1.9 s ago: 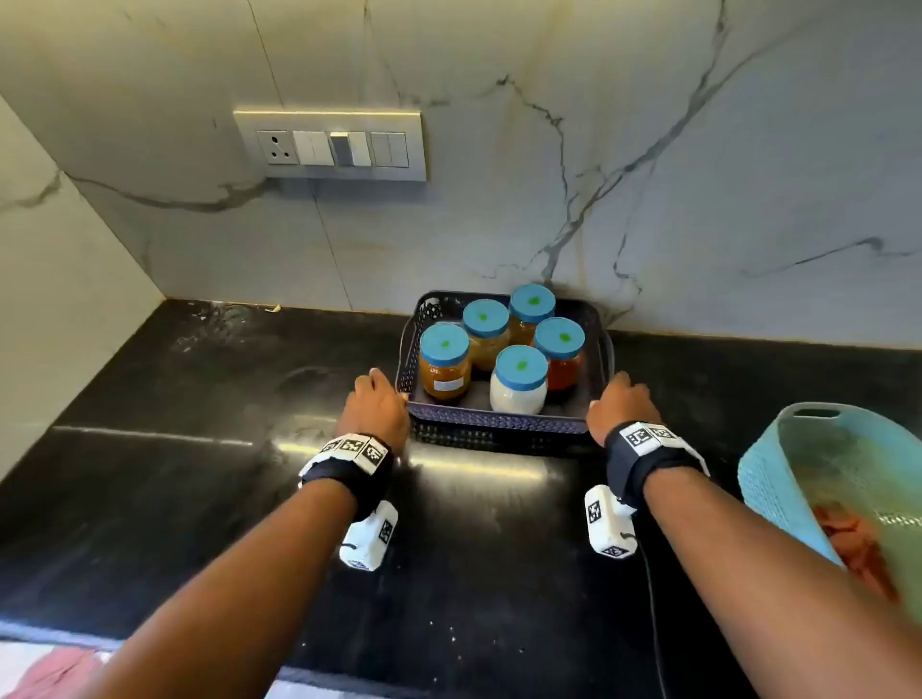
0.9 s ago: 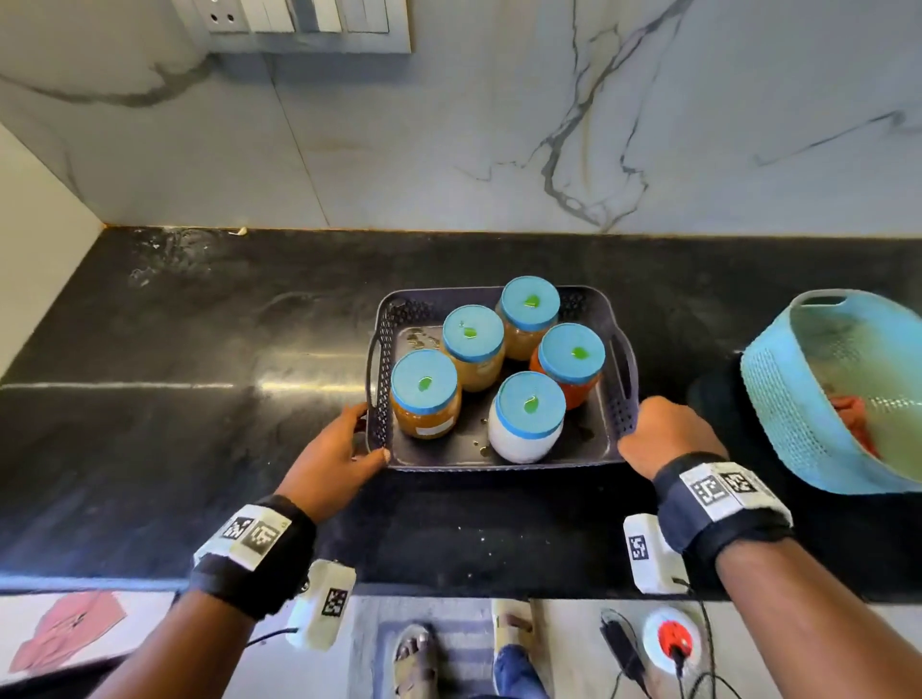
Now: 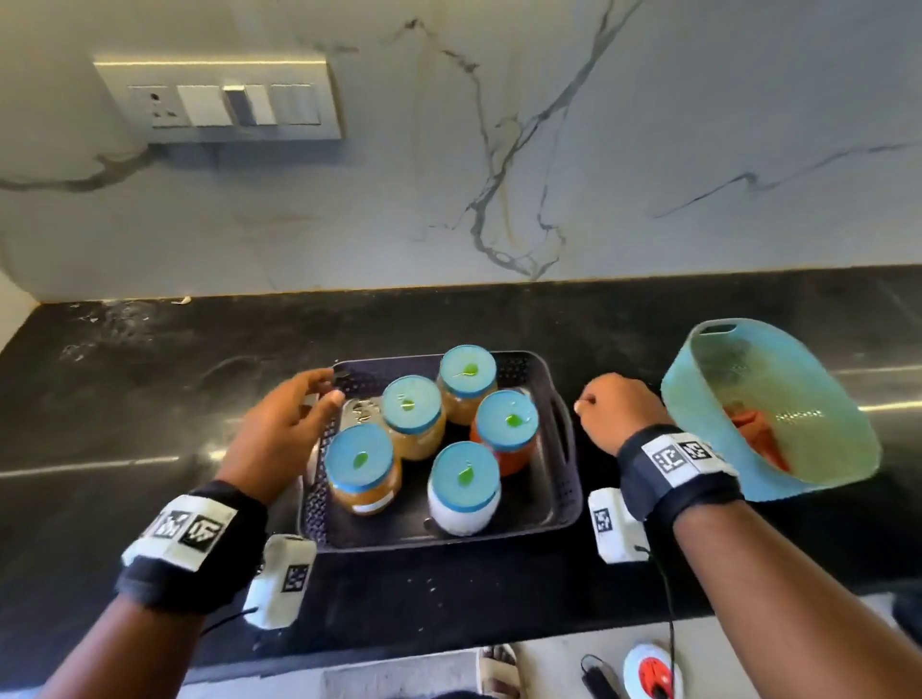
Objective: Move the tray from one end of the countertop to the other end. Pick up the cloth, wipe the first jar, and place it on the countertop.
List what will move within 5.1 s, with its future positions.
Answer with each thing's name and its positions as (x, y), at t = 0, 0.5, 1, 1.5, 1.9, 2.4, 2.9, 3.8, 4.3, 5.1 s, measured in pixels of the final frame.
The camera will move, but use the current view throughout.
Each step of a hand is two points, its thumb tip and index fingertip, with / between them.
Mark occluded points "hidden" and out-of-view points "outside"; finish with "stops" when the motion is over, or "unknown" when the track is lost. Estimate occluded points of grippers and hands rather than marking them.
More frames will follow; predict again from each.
orange cloth: (755, 435) (755, 435) (761, 434) (751, 434) (755, 369) (575, 396) (517, 426) (451, 396) (433, 373) (345, 392)
blue-lidded chicken masala jar: (363, 470) (363, 470) (363, 470) (363, 470) (363, 470) (363, 470) (367, 464) (306, 425) (340, 408) (339, 415)
left hand: (339, 399)/(337, 379) (659, 327)/(645, 315) (731, 386)/(723, 376) (709, 367)/(700, 358) (645, 328)/(634, 321) (308, 406)/(297, 403) (391, 506)/(337, 439) (341, 457)/(280, 389) (372, 444)/(316, 371) (392, 446)/(326, 363)
right hand: (579, 406)/(587, 416) (798, 365)/(782, 375) (755, 414)/(757, 411) (746, 415)/(744, 413) (756, 370)/(766, 352) (590, 409)/(587, 377) (534, 433)/(528, 401) (466, 386)/(463, 360) (451, 333)/(426, 333) (375, 419)/(338, 392)

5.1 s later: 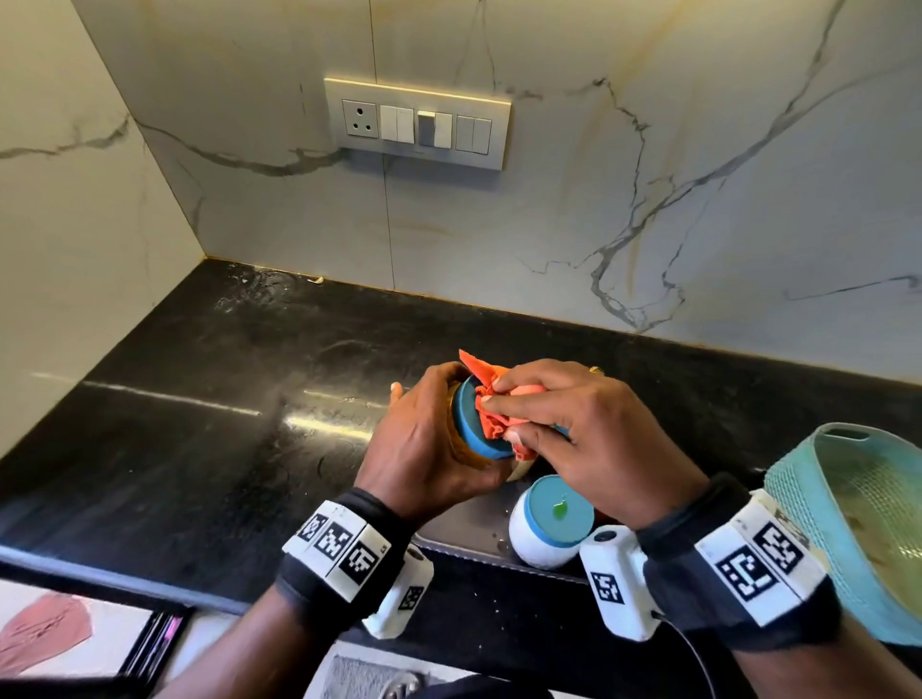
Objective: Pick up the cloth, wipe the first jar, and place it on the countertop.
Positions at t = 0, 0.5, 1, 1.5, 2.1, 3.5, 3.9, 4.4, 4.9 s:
orange cloth: (498, 404) (495, 423) (554, 416) (533, 415) (556, 405) (583, 392) (576, 438) (610, 363) (580, 328)
blue-lidded chicken masala jar: (475, 421) (475, 435) (502, 426) (508, 442) (526, 438) (546, 425) (543, 405) (544, 414) (527, 397)
left hand: (523, 463)/(475, 372) (532, 485)/(488, 397) (551, 483)/(499, 382) (557, 485)/(520, 389) (568, 486)/(536, 394) (583, 474)/(544, 383) (597, 474)/(546, 370) (582, 448)/(528, 374) (553, 352)/(511, 338)
right hand: (513, 435)/(487, 401) (517, 456)/(499, 449) (546, 427)/(534, 412) (526, 420)/(520, 408) (544, 407)/(544, 395) (571, 379)/(564, 366) (566, 438)/(551, 433) (596, 357)/(586, 344) (579, 362)/(580, 327)

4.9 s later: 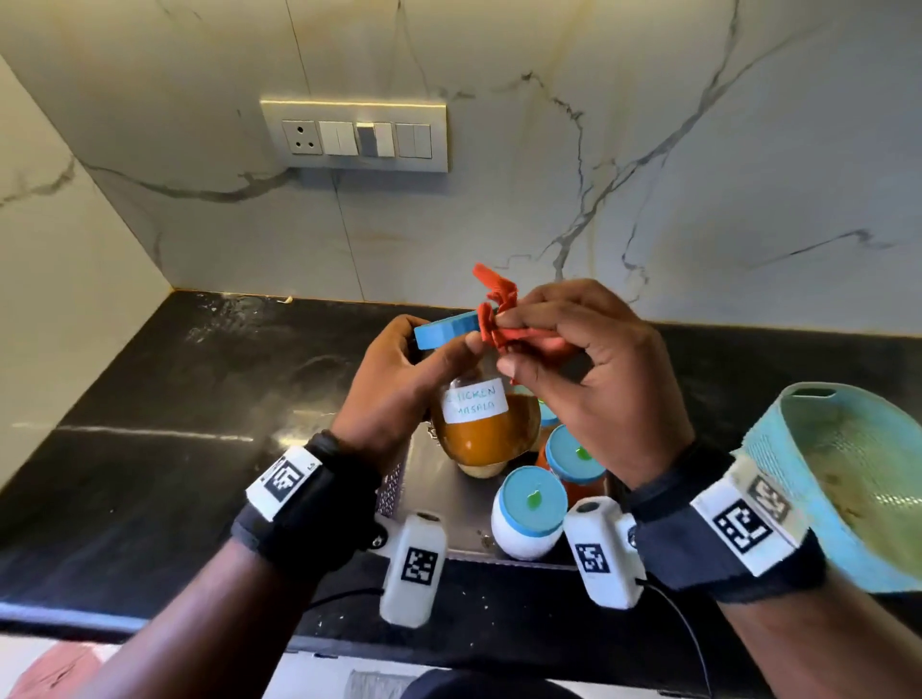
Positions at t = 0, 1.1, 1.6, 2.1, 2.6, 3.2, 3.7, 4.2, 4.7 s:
orange cloth: (509, 320) (529, 332) (529, 336) (546, 335) (550, 330) (537, 385) (545, 390) (517, 371) (513, 373)
blue-lidded chicken masala jar: (474, 393) (490, 391) (497, 395) (496, 391) (493, 383) (473, 363) (491, 349) (491, 393) (480, 398)
left hand: (484, 346)/(454, 338) (502, 336)/(473, 330) (513, 320)/(485, 332) (500, 323)/(501, 321) (491, 309)/(497, 309) (467, 318)/(506, 308) (452, 296)/(489, 290) (495, 355)/(478, 313) (478, 357)/(474, 314)
right hand: (512, 354)/(508, 319) (548, 333)/(532, 317) (557, 339)/(536, 329) (564, 335)/(551, 322) (565, 333)/(553, 320) (554, 384)/(545, 374) (547, 416)/(551, 381) (533, 390)/(508, 374) (531, 384)/(514, 376)

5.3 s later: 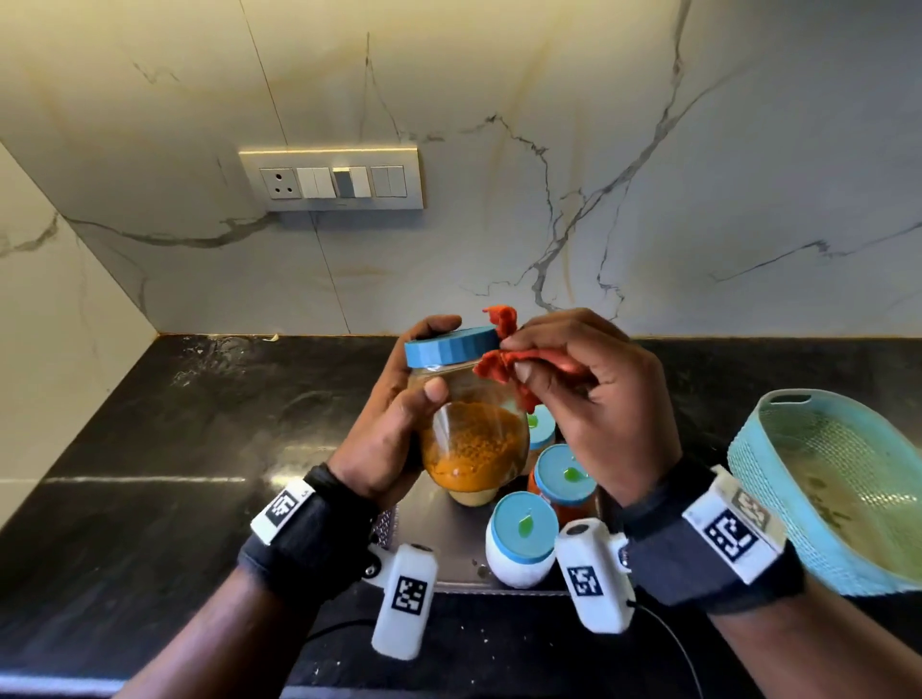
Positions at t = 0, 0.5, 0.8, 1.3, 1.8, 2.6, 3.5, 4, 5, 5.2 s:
orange cloth: (511, 357) (472, 429) (509, 367) (510, 370) (502, 379) (488, 415) (519, 399) (473, 439) (483, 395) (459, 452)
blue-lidded chicken masala jar: (465, 412) (464, 389) (479, 401) (472, 393) (462, 380) (466, 395) (472, 396) (475, 409) (460, 414) (463, 407)
left hand: (464, 374)/(459, 327) (464, 368)/(469, 351) (476, 361)/(479, 371) (456, 345)/(472, 350) (430, 344)/(487, 346) (456, 348)/(492, 353) (456, 351)/(511, 354) (482, 355)/(490, 360) (464, 337)/(473, 365) (449, 329)/(467, 358)
right hand: (521, 363)/(512, 348) (494, 442)/(475, 445) (531, 375)/(513, 364) (522, 383)/(510, 373) (517, 393)/(501, 387) (520, 431)/(494, 434) (536, 415)/(521, 406) (494, 466)/(481, 459) (509, 409)/(485, 410) (481, 476)/(468, 467)

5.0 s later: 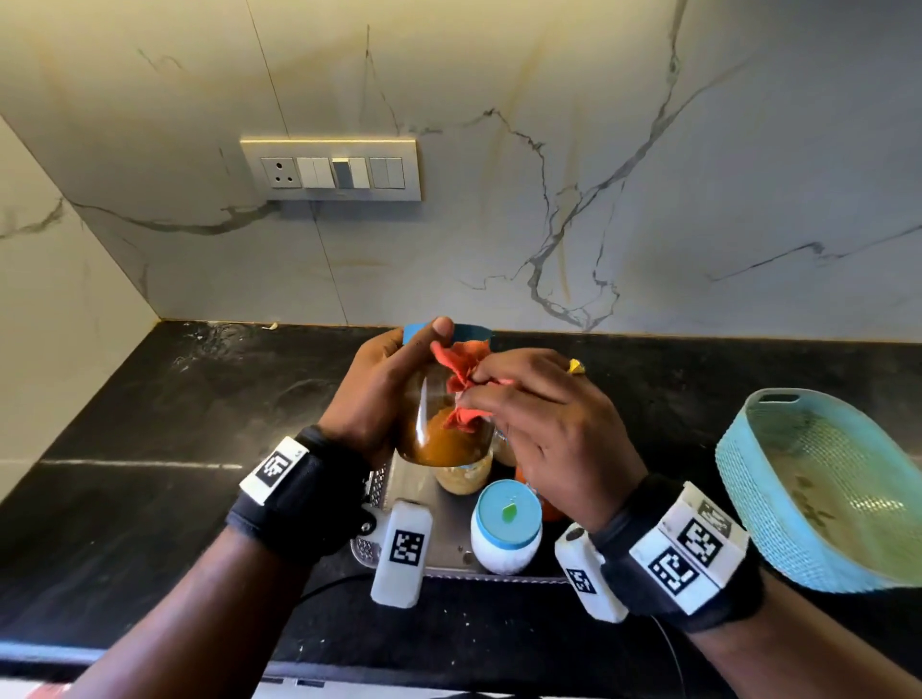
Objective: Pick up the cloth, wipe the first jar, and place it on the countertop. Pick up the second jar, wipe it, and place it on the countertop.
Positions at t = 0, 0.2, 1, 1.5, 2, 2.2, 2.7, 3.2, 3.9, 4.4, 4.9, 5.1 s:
orange cloth: (464, 378) (439, 433) (389, 457) (317, 455) (315, 482) (310, 484) (405, 436) (610, 467) (630, 481) (606, 481) (527, 489) (518, 487)
blue-lidded chicken masala jar: (444, 398) (447, 391) (340, 407) (206, 471) (120, 483) stops
blue-lidded jar of white powder: (506, 527) (506, 527) (506, 527) (506, 527) (506, 527) (506, 527) (506, 527) (506, 527) (513, 525) (487, 479) (466, 444) (463, 441)
left hand: (448, 322)/(459, 351) (434, 314)/(454, 345) (331, 341)/(340, 347) (215, 473)/(196, 424) (120, 481)/(103, 438) (127, 484)/(105, 431) (283, 459)/(279, 413) (487, 553)/(467, 480) (522, 551)/(488, 482) (501, 496)/(469, 450) (475, 453)/(447, 404) (482, 451)/(452, 404)
right hand: (489, 392)/(466, 392) (460, 456)/(448, 448) (400, 482)/(383, 475) (333, 478)/(310, 468) (332, 503)/(305, 488) (327, 506)/(302, 490) (417, 450)/(396, 436) (609, 478)/(601, 457) (636, 497)/(627, 474) (607, 495)/(598, 470) (511, 481)/(516, 451) (504, 471)/(507, 443)

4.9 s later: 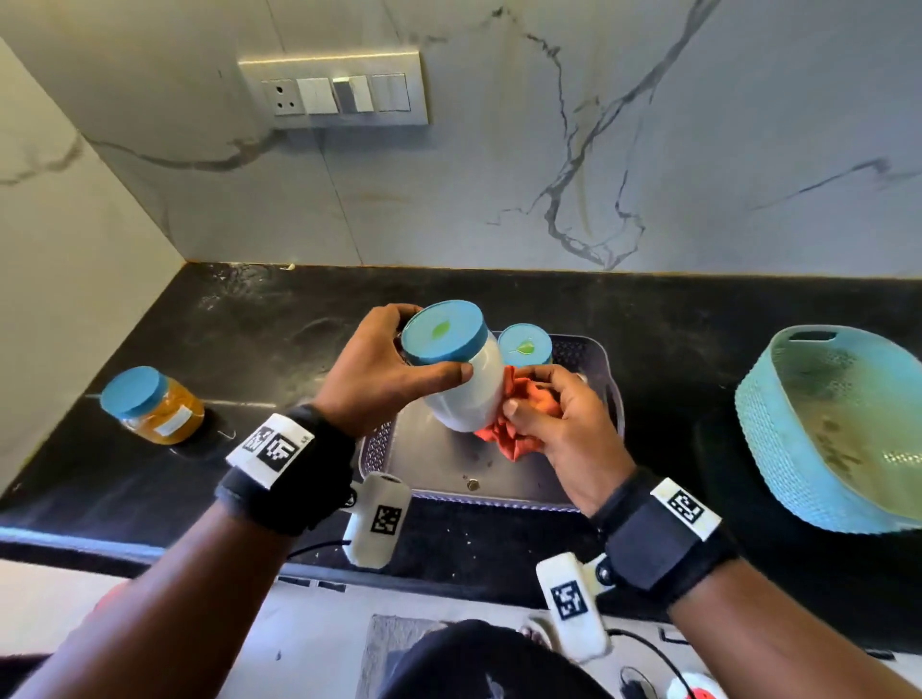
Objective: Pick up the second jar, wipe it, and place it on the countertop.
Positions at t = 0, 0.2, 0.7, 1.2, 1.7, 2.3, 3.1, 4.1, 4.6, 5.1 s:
orange cloth: (521, 415) (511, 413) (505, 396) (524, 292) (402, 327) (376, 325) (412, 311) (442, 321) (460, 358) (453, 339)
blue-lidded jar of white powder: (455, 366) (446, 360) (435, 335) (392, 341) (376, 360) (368, 359) (397, 362) (417, 379) (421, 378) (429, 382)
left hand: (467, 377)/(440, 328) (472, 373)/(440, 325) (454, 371)/(428, 294) (436, 386)/(388, 301) (438, 405)/(397, 302) (427, 402)/(389, 307) (443, 413)/(410, 314) (454, 431)/(429, 324) (463, 434)/(434, 332) (464, 434)/(446, 324)
right hand: (505, 407)/(512, 379) (497, 395)/(503, 371) (489, 383)/(496, 357) (518, 295)/(523, 228) (435, 346)/(405, 317) (399, 346)/(388, 334) (423, 320)/(418, 314) (445, 332)/(449, 322) (465, 369)/(452, 361) (454, 338)/(439, 328)

